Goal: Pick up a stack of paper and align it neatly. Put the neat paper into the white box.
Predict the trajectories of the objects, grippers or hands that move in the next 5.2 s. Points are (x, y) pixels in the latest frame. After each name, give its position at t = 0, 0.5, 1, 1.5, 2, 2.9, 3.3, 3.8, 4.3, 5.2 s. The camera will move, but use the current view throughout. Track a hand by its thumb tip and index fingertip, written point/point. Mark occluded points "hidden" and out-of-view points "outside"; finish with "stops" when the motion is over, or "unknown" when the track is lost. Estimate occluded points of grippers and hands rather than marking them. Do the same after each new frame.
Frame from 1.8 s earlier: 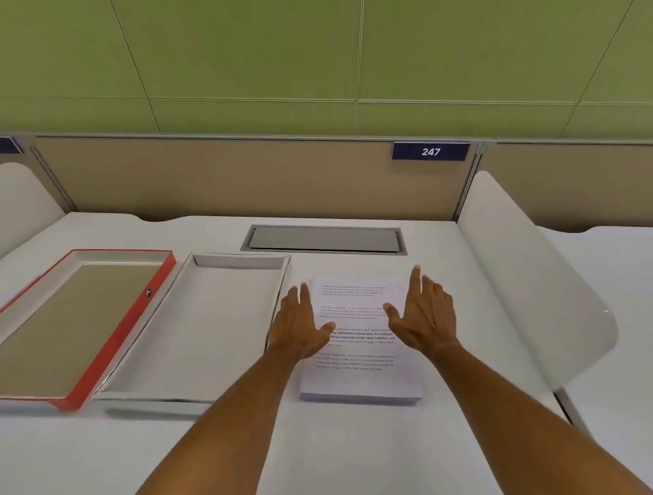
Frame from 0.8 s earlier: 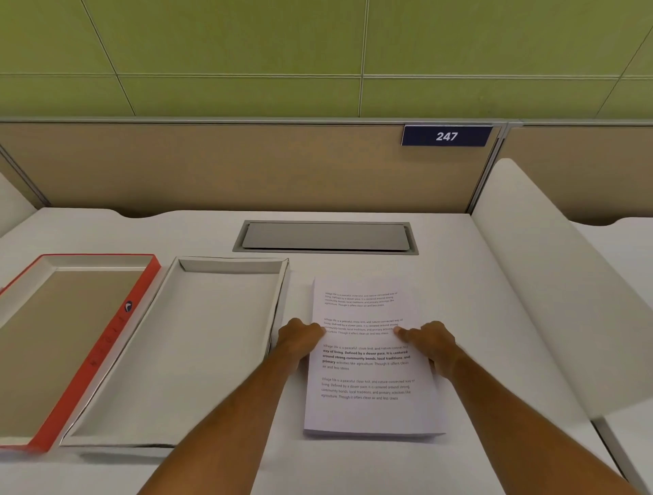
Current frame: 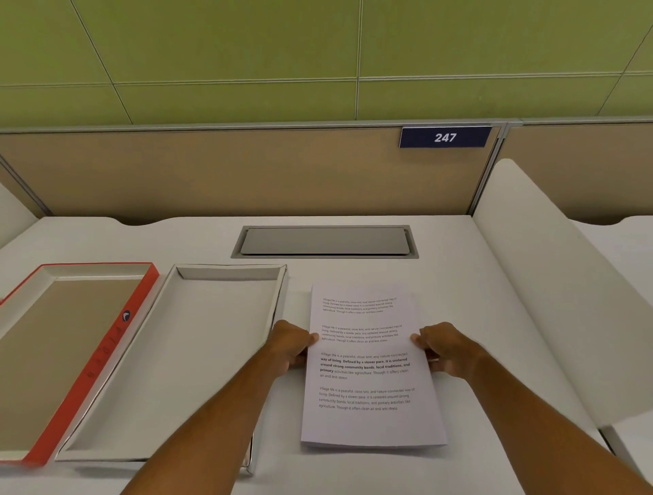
stack of printed paper: (367, 358) (374, 299) (381, 302) (384, 308) (385, 310) (381, 303) (381, 302) (382, 301) (346, 294) (190, 341)
left hand: (318, 339)/(312, 340) (314, 294)/(311, 288) (325, 287)/(318, 276) (310, 209)/(316, 242) (315, 219)/(314, 240) (316, 276)/(315, 260) (317, 291)/(312, 276) (320, 300)/(314, 289) (266, 284)/(265, 268) (152, 323)/(147, 320)
right hand: (415, 342)/(413, 343) (431, 292)/(424, 285) (435, 281)/(427, 270) (455, 205)/(438, 243) (449, 218)/(448, 241) (434, 290)/(433, 271) (433, 300)/(431, 282) (432, 304)/(430, 289) (405, 281)/(400, 270) (246, 321)/(251, 320)

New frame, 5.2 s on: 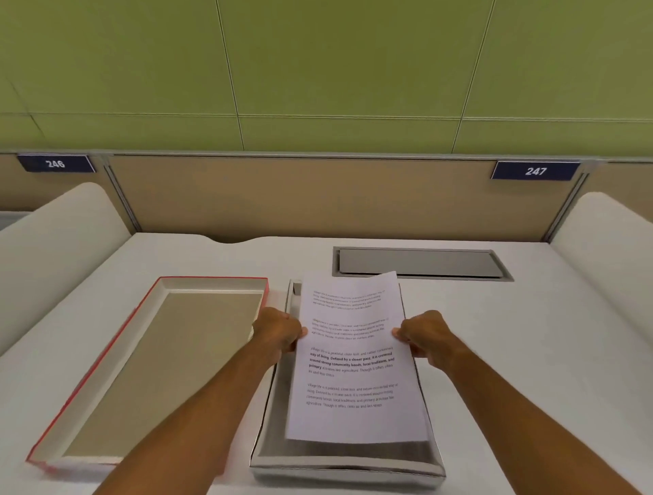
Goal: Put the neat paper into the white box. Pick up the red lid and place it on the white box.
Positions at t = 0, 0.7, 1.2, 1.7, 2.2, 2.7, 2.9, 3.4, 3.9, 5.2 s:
stack of printed paper: (353, 352) (347, 365) (345, 365) (343, 366) (343, 366) (343, 367) (343, 367) (343, 366) (342, 367) (333, 369)
left hand: (303, 334)/(297, 331) (311, 333)/(302, 332) (296, 293)/(297, 326) (298, 294)/(299, 329) (318, 450)/(300, 358) (309, 442)/(299, 362) (329, 432)/(303, 363) (276, 317)/(301, 357) (304, 327)/(306, 336) (246, 388)/(242, 358)
right hand: (396, 334)/(401, 333) (386, 341)/(392, 340) (379, 325)/(386, 338) (382, 317)/(384, 337) (372, 456)/(382, 369) (378, 449)/(379, 370) (375, 445)/(385, 367) (388, 337)/(376, 358) (389, 329)/(379, 356) (262, 378)/(303, 326)

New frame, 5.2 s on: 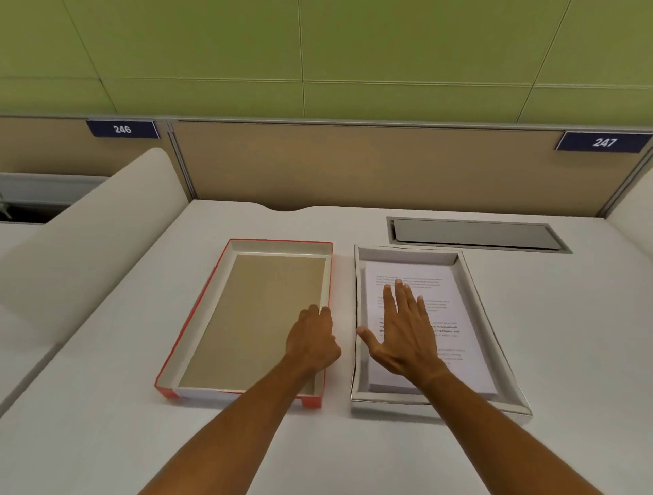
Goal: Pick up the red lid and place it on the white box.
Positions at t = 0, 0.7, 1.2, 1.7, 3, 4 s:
red box lid: (260, 314) (268, 271) (311, 247) (403, 287) (427, 320) (425, 322)
left hand: (333, 337)/(324, 312) (291, 229)/(288, 231) (243, 209)/(260, 207) (336, 285)/(334, 295) (355, 310)/(350, 312) (379, 294)/(354, 285)
right hand: (358, 325)/(387, 282) (345, 288)/(362, 278) (376, 279)/(357, 286) (482, 301)/(471, 308) (492, 321)/(493, 327) (474, 297)/(493, 292)

